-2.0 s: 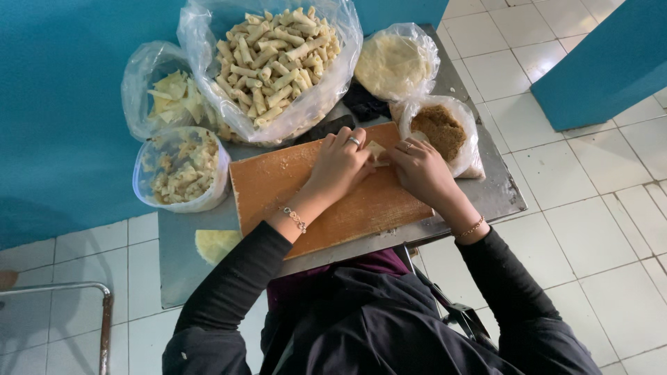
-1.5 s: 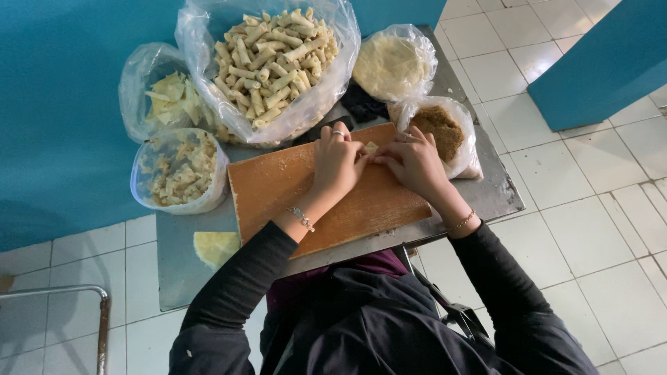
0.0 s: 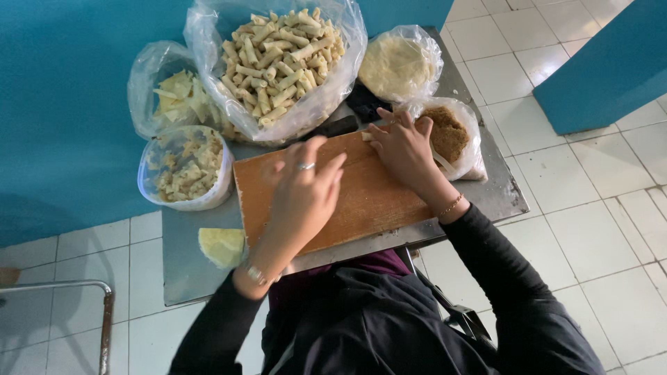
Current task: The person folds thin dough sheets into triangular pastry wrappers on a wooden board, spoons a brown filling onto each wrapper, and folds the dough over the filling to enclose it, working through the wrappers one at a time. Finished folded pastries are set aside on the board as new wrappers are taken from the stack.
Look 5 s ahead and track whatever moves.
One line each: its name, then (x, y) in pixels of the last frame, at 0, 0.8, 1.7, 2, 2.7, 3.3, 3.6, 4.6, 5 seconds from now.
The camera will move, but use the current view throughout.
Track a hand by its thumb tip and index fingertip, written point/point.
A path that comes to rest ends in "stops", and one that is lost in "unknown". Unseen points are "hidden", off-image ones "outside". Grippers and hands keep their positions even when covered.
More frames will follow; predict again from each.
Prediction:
pale yellow triangular dough sheet: (221, 246) (234, 243) (328, 211) (329, 217) (326, 214) (259, 229) (277, 224) (326, 219) (336, 224)
thin torn dough strip: hidden hidden hidden hidden (364, 199) (288, 206) (150, 61) hidden hidden
left hand: (339, 177)/(342, 159) (239, 251)/(221, 226) (338, 225)/(339, 211) (335, 225)/(334, 223) (310, 222)/(318, 228) (247, 226)/(252, 215) (267, 223)/(274, 214) (339, 227)/(336, 219) (337, 229)/(335, 224)
right hand: (376, 144)/(370, 128) (331, 147)/(328, 101) (339, 236)/(344, 213) (342, 231)/(346, 213) (381, 192)/(374, 194) (296, 193)/(286, 183) (201, 114)/(161, 71) (351, 230)/(345, 216) (353, 229)/(350, 221)

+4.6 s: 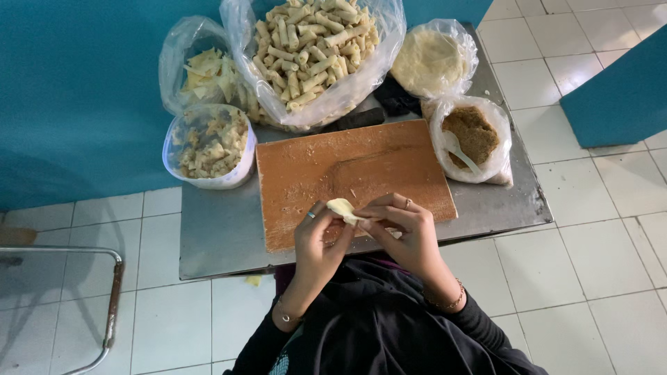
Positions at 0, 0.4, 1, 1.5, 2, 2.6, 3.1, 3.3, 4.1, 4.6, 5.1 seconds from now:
pale yellow triangular dough sheet: (343, 210) (351, 217) (361, 210) (377, 203) (384, 186) (369, 202) stops
ragged dough piece: hidden hidden hidden (328, 214) (300, 204) (197, 87) hidden hidden hidden hidden hidden
left hand: (354, 220)/(351, 211) (352, 222)/(351, 216) (350, 222)/(348, 220) (317, 224)/(319, 231) (288, 207)/(287, 221) (197, 79)/(191, 65) (160, 150)/(159, 144) (213, 213)/(219, 211) (226, 213)/(232, 206) (240, 216)/(245, 209) (379, 235)/(379, 213)
right hand: (366, 224)/(361, 209) (368, 223)/(365, 215) (379, 206)/(374, 206) (407, 189)/(400, 191) (387, 201)/(390, 196) (372, 223)/(371, 198) (338, 232)/(327, 216) (274, 186)/(256, 163) (205, 174)/(209, 165) (233, 133)/(227, 127) (410, 197)/(403, 171)

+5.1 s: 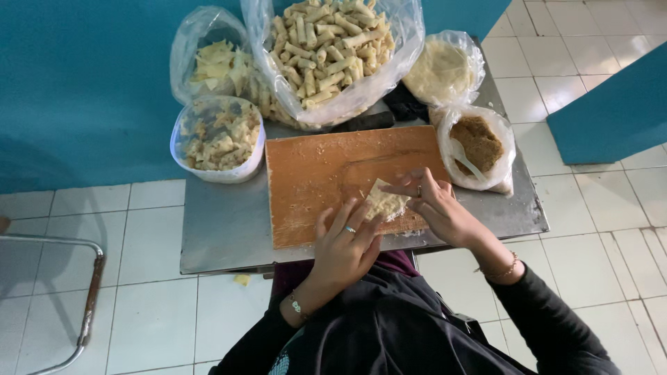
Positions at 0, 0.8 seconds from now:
right hand: (411, 201)/(406, 175) (395, 214)/(381, 182)

